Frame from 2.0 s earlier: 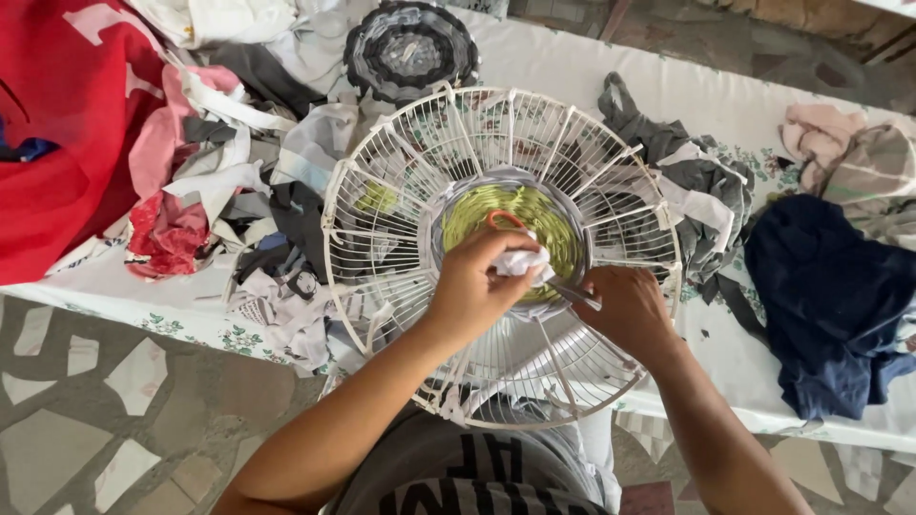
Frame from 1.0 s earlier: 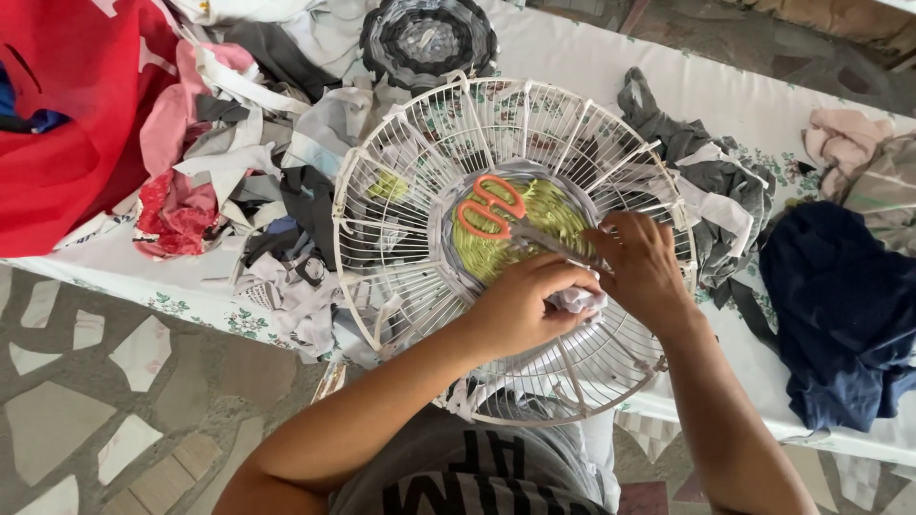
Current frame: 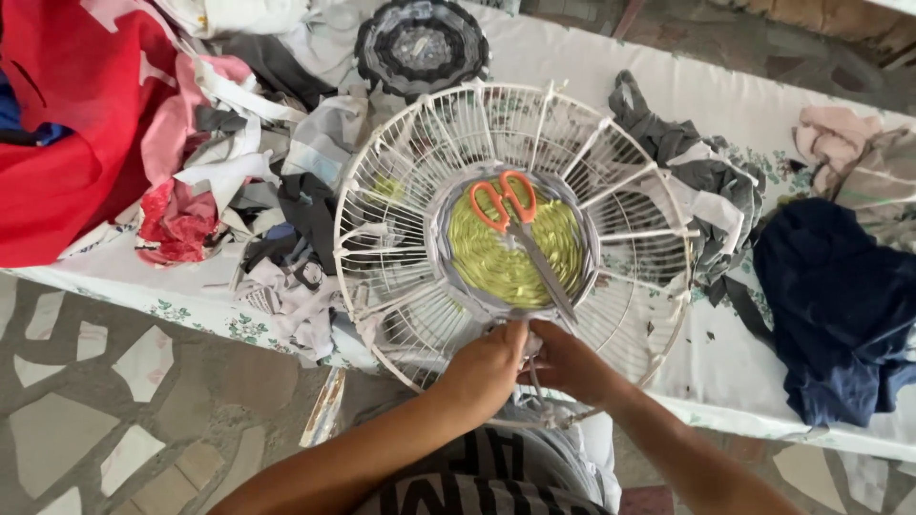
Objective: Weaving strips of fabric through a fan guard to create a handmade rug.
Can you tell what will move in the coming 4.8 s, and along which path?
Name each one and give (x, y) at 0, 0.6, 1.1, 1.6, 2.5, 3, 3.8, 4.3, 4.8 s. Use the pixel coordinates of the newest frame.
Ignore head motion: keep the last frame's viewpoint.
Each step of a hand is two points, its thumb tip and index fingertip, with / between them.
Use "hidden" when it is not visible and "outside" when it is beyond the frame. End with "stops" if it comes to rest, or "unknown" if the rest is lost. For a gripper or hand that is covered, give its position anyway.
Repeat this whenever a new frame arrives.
long white fabric strip: (531, 348) (521, 362) (512, 351) (520, 343) (528, 341) (531, 339) (561, 346) (563, 341) (595, 332)
left hand: (517, 351)/(516, 334) (509, 369)/(522, 356) (491, 354)/(496, 326) (488, 338)/(498, 330) (494, 332)/(498, 338) (492, 345)/(496, 341) (476, 357)/(461, 360) (530, 343)/(530, 329) (546, 343)/(545, 337)
right hand: (513, 382)/(508, 331) (531, 366)/(511, 341) (528, 366)/(526, 371) (547, 337)/(535, 337) (555, 342)/(559, 338) (559, 356)/(550, 335) (594, 351)/(592, 351) (596, 340)/(567, 323) (575, 266)/(569, 266)

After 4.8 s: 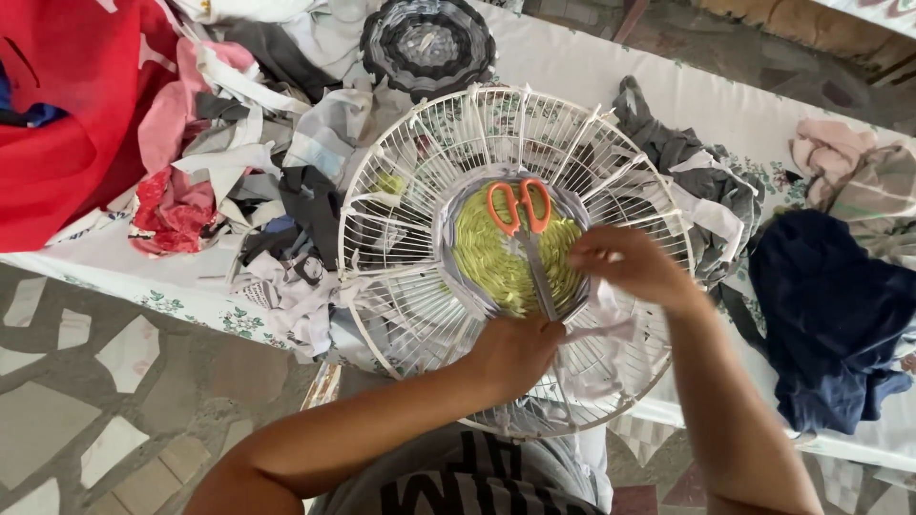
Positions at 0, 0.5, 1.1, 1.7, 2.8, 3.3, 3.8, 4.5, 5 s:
orange-handled scissors: (527, 237) (539, 203) (524, 219) stops
long white fabric strip: (601, 335) (597, 354) (581, 328) (548, 319) (513, 376) (516, 376) (512, 371) (566, 342) (562, 315)
left hand: (551, 343)/(551, 338) (569, 360)/(563, 347) (572, 318)/(581, 304) (514, 332)/(523, 300) (500, 376)/(503, 372) (504, 399)/(503, 392) (488, 394)/(488, 396) (548, 367)/(526, 340) (502, 331)/(489, 334)
right hand: (585, 268)/(578, 268) (547, 250)/(548, 242) (604, 291)/(587, 255) (579, 317)/(571, 306) (523, 367)/(514, 336) (509, 358)/(504, 347) (522, 359)/(522, 358) (601, 329)/(587, 324) (621, 293)/(586, 288)

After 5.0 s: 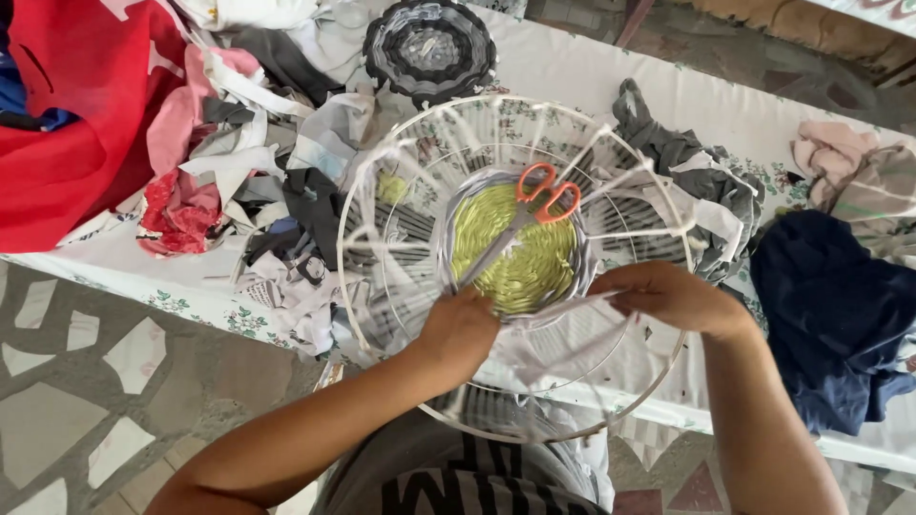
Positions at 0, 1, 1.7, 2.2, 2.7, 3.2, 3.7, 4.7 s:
long white fabric strip: (561, 315) (591, 270) (601, 269) (606, 270) stops
short white fabric strip: hidden hidden hidden hidden hidden (387, 128) (373, 164) (373, 164)
white fabric strip with black print: (288, 292) (288, 292) (288, 292) (288, 292) (288, 292) (288, 292) (288, 292) (332, 309)
left hand: (501, 331)/(489, 334) (494, 323)/(481, 328) (530, 309)/(524, 293) (456, 254)/(459, 249) (371, 162)/(369, 135) (384, 104)/(393, 91) (342, 197)/(338, 190) (537, 259)/(547, 244)
right hand: (619, 292)/(584, 287) (519, 334)/(512, 310) (545, 288)/(548, 304) (543, 284)/(545, 296) (539, 298)/(538, 308) (549, 288)/(532, 278) (539, 293)/(539, 303) (527, 296)/(541, 290)

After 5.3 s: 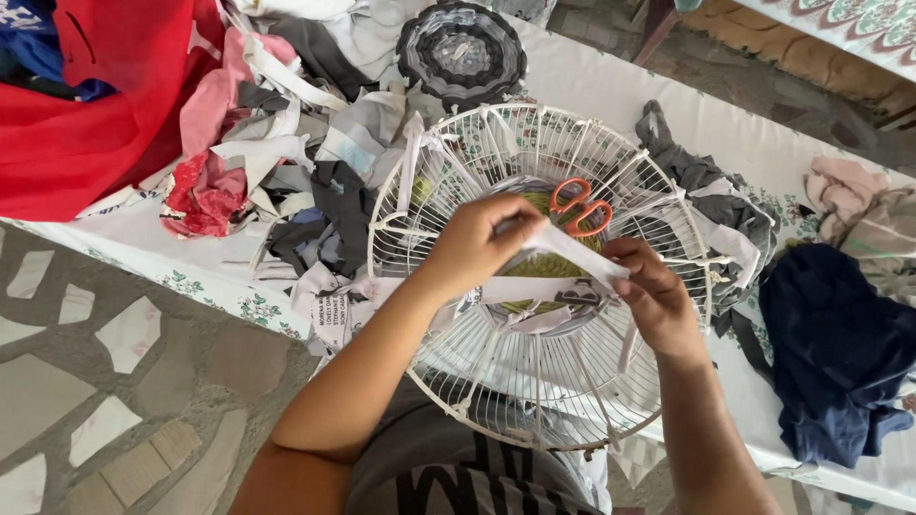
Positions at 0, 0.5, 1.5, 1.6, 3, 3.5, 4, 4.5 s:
white fabric strip with black print: (494, 286) (523, 255) (604, 254) (604, 254) (564, 311) (599, 287) (560, 293) (538, 315)
left hand: (534, 229)/(541, 227) (538, 218)/(562, 203) (466, 300)/(469, 296) (462, 276)/(468, 273) (548, 339)/(549, 336) (499, 327)/(499, 326) (467, 275)/(465, 271) (560, 317)/(564, 290)
right hand: (609, 285)/(609, 289) (603, 253)/(610, 238) (782, 217)/(770, 222) (786, 219)/(770, 224) (568, 318)/(559, 298) (716, 254)/(712, 246) (649, 263)/(638, 252) (566, 296)/(571, 288)

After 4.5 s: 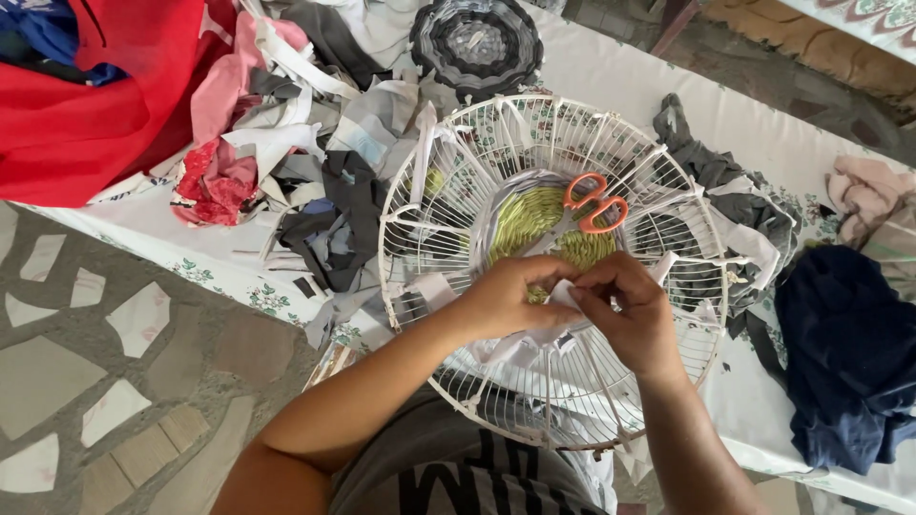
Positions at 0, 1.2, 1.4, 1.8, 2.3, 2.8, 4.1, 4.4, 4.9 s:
orange-handled scissors: (567, 222) (635, 296) (615, 317) (604, 317) (596, 316) (594, 319) (587, 351) (578, 351) (649, 308)
white fabric strip with black print: (551, 312) (525, 302) (532, 310) (526, 309) (525, 312) (524, 312) (520, 333) (519, 335) (476, 295)
left hand: (571, 314)/(576, 286) (532, 277)/(536, 233) (527, 273)/(528, 220) (528, 270)/(531, 218) (529, 274)/(525, 208) (531, 277)/(523, 209) (536, 322)/(548, 310) (532, 327)/(545, 314) (454, 230)/(459, 219)
right hand: (577, 292)/(583, 284) (634, 336)/(626, 282) (617, 371)/(612, 299) (604, 376)/(604, 304) (598, 373)/(598, 310) (599, 367)/(595, 312) (620, 401)/(575, 359) (604, 392)/(568, 362) (649, 347)/(618, 314)

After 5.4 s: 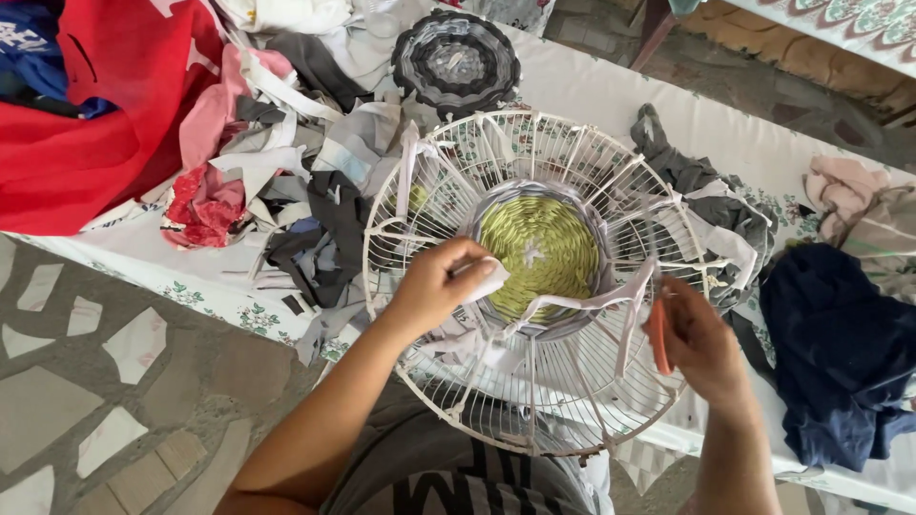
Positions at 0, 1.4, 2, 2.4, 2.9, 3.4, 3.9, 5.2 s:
orange-handled scissors: (658, 300) (563, 265) stops
white fabric strip with black print: (467, 308) (482, 344) (505, 324) (529, 327) (526, 322) (524, 319) (525, 329) (526, 327)
left hand: (484, 267)/(484, 258) (491, 300)/(511, 288) (529, 331)/(537, 323) (532, 340)/(536, 330) (530, 324)/(529, 324) (517, 326)/(515, 318) (527, 334)/(529, 324) (527, 336)/(526, 328)
right hand: (650, 327)/(658, 278) (510, 355)/(515, 354) (545, 330)/(538, 325) (550, 326)/(546, 321) (540, 336)/(546, 309) (543, 335)/(542, 337) (537, 336)/(532, 319) (536, 332)/(541, 327)

